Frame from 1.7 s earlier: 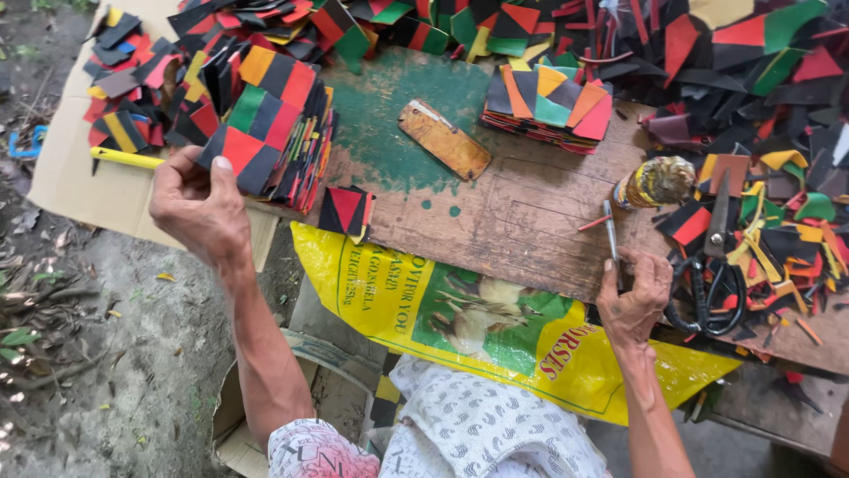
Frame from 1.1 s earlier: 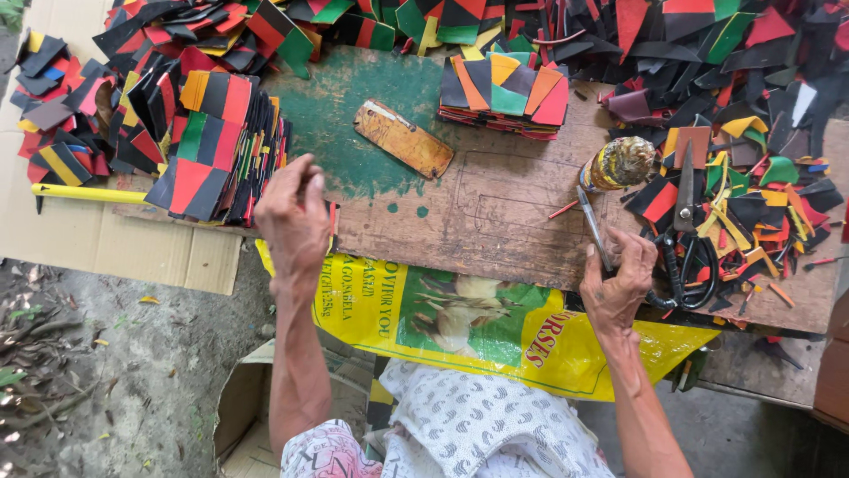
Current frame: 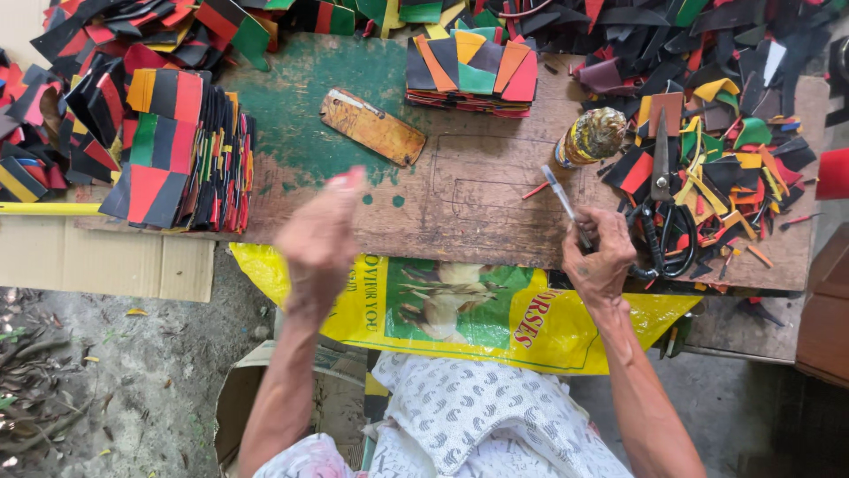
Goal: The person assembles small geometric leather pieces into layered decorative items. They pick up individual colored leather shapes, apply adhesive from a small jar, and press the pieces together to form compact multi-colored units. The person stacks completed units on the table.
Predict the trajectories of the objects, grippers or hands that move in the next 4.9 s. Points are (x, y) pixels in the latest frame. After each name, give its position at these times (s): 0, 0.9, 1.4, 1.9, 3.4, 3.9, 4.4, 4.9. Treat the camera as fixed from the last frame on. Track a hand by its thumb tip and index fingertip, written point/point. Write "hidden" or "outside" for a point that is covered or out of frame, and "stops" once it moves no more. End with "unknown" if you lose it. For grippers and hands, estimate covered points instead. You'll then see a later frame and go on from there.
ballpoint pen: (565, 203) (369, 140) (332, 176) (353, 172) (281, 193) stops
worn brown rectangular template: (373, 127) (377, 133) (328, 160) (294, 168) (295, 189) stops
black leather piece with red triangle: (345, 186) (469, 209) (469, 209) (468, 208) (581, 199) (540, 258) (541, 244) (547, 213)
green, red and black leather piece: hidden hidden hidden hidden hidden (509, 205) (459, 151) (493, 209)
left hand: (344, 207)/(353, 187) (376, 141)/(367, 133) (350, 178)/(348, 169) (368, 177)/(351, 160) (497, 241)/(520, 213) (500, 232)/(518, 206) (460, 156)/(441, 129) (488, 215)/(474, 189)
right hand: (576, 226)/(582, 212) (497, 246)/(502, 228) (490, 247)/(495, 221) (469, 242)/(478, 198) (570, 218)/(593, 197) (536, 274)/(543, 258) (532, 258)/(544, 240) (538, 222)/(536, 208)

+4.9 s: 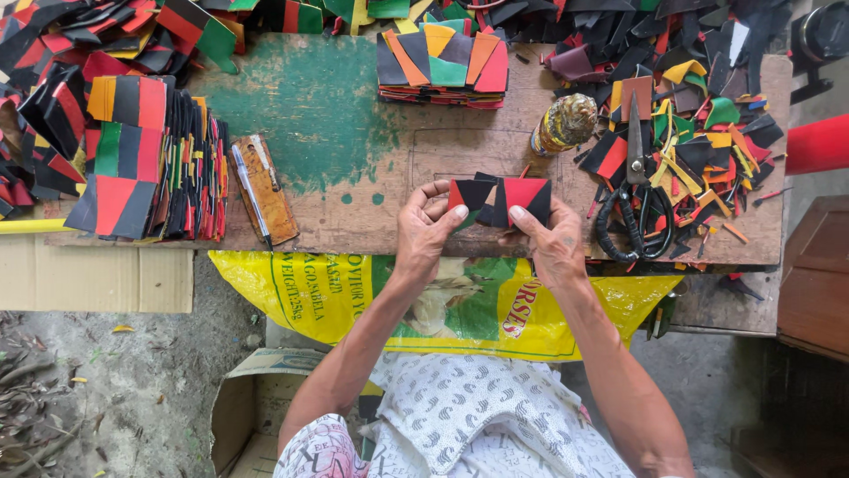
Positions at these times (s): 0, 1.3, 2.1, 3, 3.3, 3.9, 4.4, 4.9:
black leather piece with red triangle: (524, 200) (516, 196) (516, 196) (511, 199) (510, 201) (508, 202) (510, 206) (508, 212)
green, red and black leather piece: (470, 199) (440, 196) (460, 194) (463, 196) (463, 196) (463, 198) (466, 203) (465, 210)
left hand: (465, 206)/(450, 180) (445, 200)/(431, 165) (464, 210)/(465, 177) (465, 212)/(469, 180) (466, 213)/(470, 181) (471, 215)/(468, 184) (471, 224)/(473, 186) (473, 214)/(472, 189)
right hand: (516, 209)/(514, 196) (509, 204)/(507, 191) (502, 207)/(505, 188) (494, 211)/(499, 190) (495, 212)/(498, 194) (486, 221)/(495, 196) (505, 215)/(530, 172) (489, 225)/(493, 206)

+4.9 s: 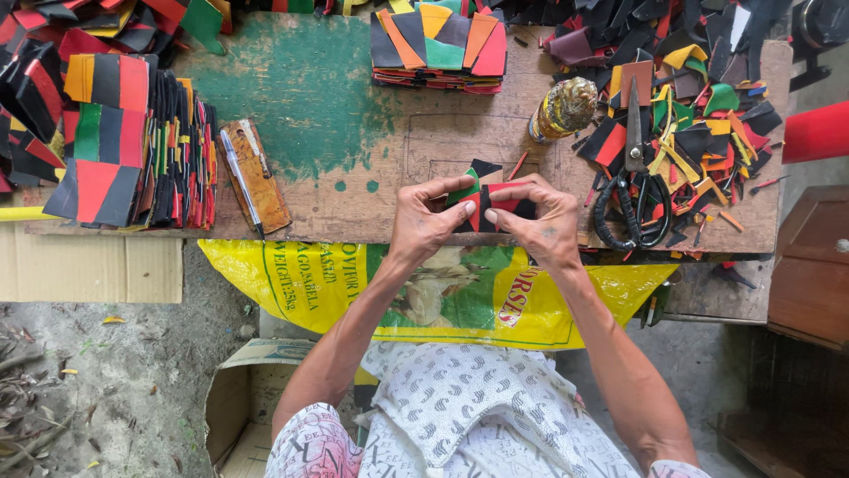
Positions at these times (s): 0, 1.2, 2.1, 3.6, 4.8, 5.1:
black leather piece with red triangle: (508, 203) (506, 216) (509, 190) (585, 173) (554, 168) (554, 168)
green, red and black leather piece: (464, 200) (463, 206) (465, 192) (541, 183) (505, 172) (505, 172)
black leather piece with tan triangle: (488, 175) (488, 175) (488, 175) (484, 161) (462, 178) (464, 178)
left hand: (473, 205)/(472, 179) (471, 198)/(461, 176) (466, 180)/(457, 159) (450, 186)/(459, 176) (464, 196)/(467, 172) (464, 196)/(466, 170)
right hand: (489, 216)/(493, 197) (485, 205)/(496, 174) (503, 201)/(492, 196) (541, 203)/(552, 188) (510, 189)/(510, 182) (508, 190)/(509, 181)

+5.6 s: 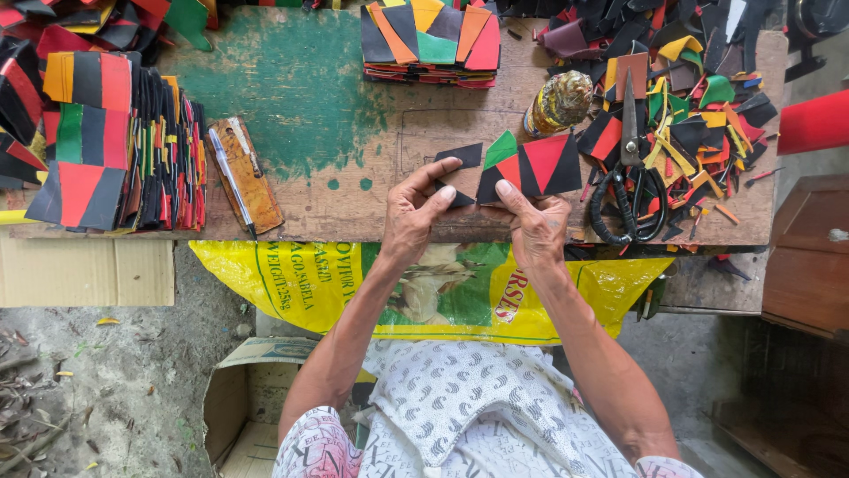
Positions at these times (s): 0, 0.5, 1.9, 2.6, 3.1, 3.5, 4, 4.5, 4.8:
black leather piece with red triangle: (549, 163) (549, 164) (545, 169) (546, 177) (548, 175) (545, 176) (545, 179) (538, 197) (536, 214)
green, red and black leather piece: (500, 167) (500, 167) (498, 173) (497, 176) (498, 174) (497, 175) (495, 178) (496, 197) (498, 200)
black leather piece with tan triangle: (458, 175) (458, 175) (454, 181) (458, 183) (456, 181) (456, 182) (456, 185) (456, 203) (456, 205)
left hand: (451, 188)/(458, 160) (458, 194)/(460, 163) (444, 185)/(456, 165) (460, 202)/(461, 177) (466, 203)/(460, 173) (469, 201)/(459, 168) (467, 191)/(458, 167) (472, 211)/(467, 175) (471, 210)/(468, 178)
right hand: (505, 186)/(504, 180) (503, 186)/(505, 177) (522, 183)/(507, 177) (497, 203)/(503, 188) (490, 204)/(502, 190) (488, 205)/(495, 192) (490, 203)/(501, 189) (513, 195)/(535, 131) (488, 202)/(486, 139)

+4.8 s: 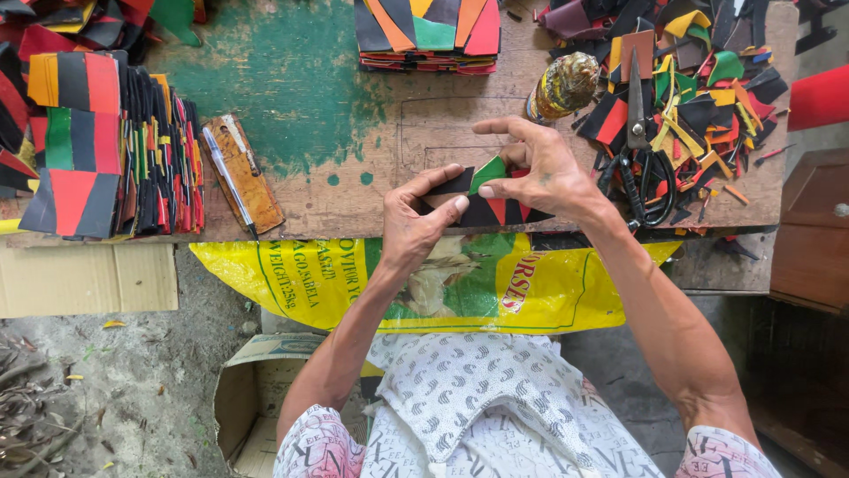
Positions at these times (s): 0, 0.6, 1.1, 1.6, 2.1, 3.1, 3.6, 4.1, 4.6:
black leather piece with red triangle: (531, 203) (514, 203) (509, 201) (508, 203) (514, 189) (529, 158) (517, 154) (504, 150) (417, 140)
green, red and black leather piece: (491, 191) (478, 194) (477, 195) (479, 196) (479, 206) (484, 176) (478, 172) (464, 179) (398, 182)
black leather piece with tan triangle: (448, 198) (437, 199) (436, 201) (437, 204) (441, 213) (442, 201) (437, 193) (424, 200) (374, 215)
left hand: (464, 202)/(459, 170) (456, 192)/(450, 172) (450, 184)/(447, 168) (454, 188)/(448, 173) (462, 194)/(454, 185) (455, 190)/(443, 167) (453, 188)/(441, 169) (452, 200)/(439, 196) (411, 198)/(396, 179)
right hand: (481, 193)/(476, 128) (471, 194)/(471, 141) (472, 194)/(472, 141) (470, 194)/(470, 144) (463, 201)/(465, 154) (479, 193)/(479, 181) (480, 198)/(473, 198) (466, 202)/(465, 201) (431, 196)/(426, 194)

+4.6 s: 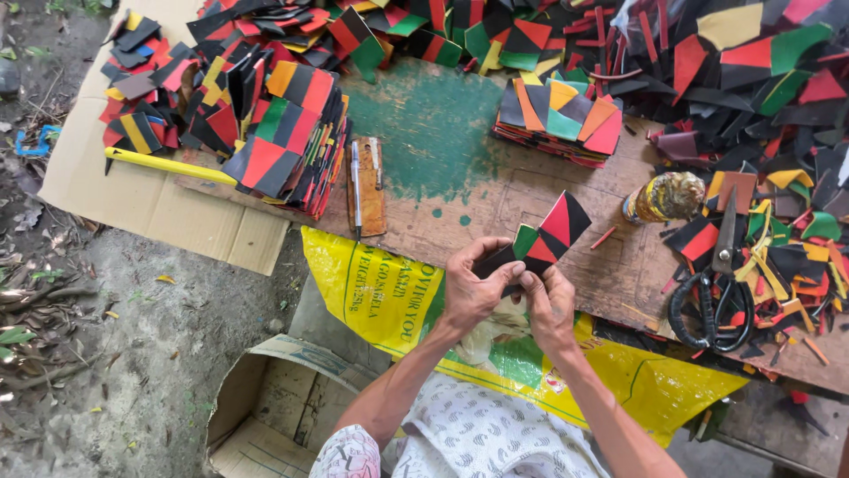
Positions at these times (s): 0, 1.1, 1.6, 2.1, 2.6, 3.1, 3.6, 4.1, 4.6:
black leather piece with red triangle: (565, 222) (353, 88) (320, 99) (324, 95) (329, 92) (329, 92) (329, 92) hidden hidden
green, red and black leather piece: (535, 246) (324, 128) (295, 139) (303, 136) (311, 134) (311, 134) (311, 134) hidden hidden
black leather piece with tan triangle: (497, 263) (309, 177) (283, 181) (292, 179) (300, 177) (300, 177) (300, 177) hidden hidden
bunch of multicolored patchwork leather panels: (239, 85) (271, 69) (224, 64) (316, 132) (272, 104) (499, 208) (513, 250) (341, 100) (303, 111)
left hand: (520, 264)/(511, 244) (302, 87)/(261, 58) (206, 33)/(196, 28) (266, 179)/(272, 171) (214, 104)/(219, 96) (485, 278)/(503, 256) (484, 241)/(498, 206) (323, 119)/(316, 97) (337, 179)/(243, 82)
right hand: (525, 270)/(519, 267) (360, 138)/(352, 138) (328, 143)/(343, 156) (360, 143)/(347, 150) (395, 145)/(399, 118) (511, 246)/(508, 219) (532, 266)/(534, 242) (543, 255)/(578, 206) (530, 276)/(548, 237)

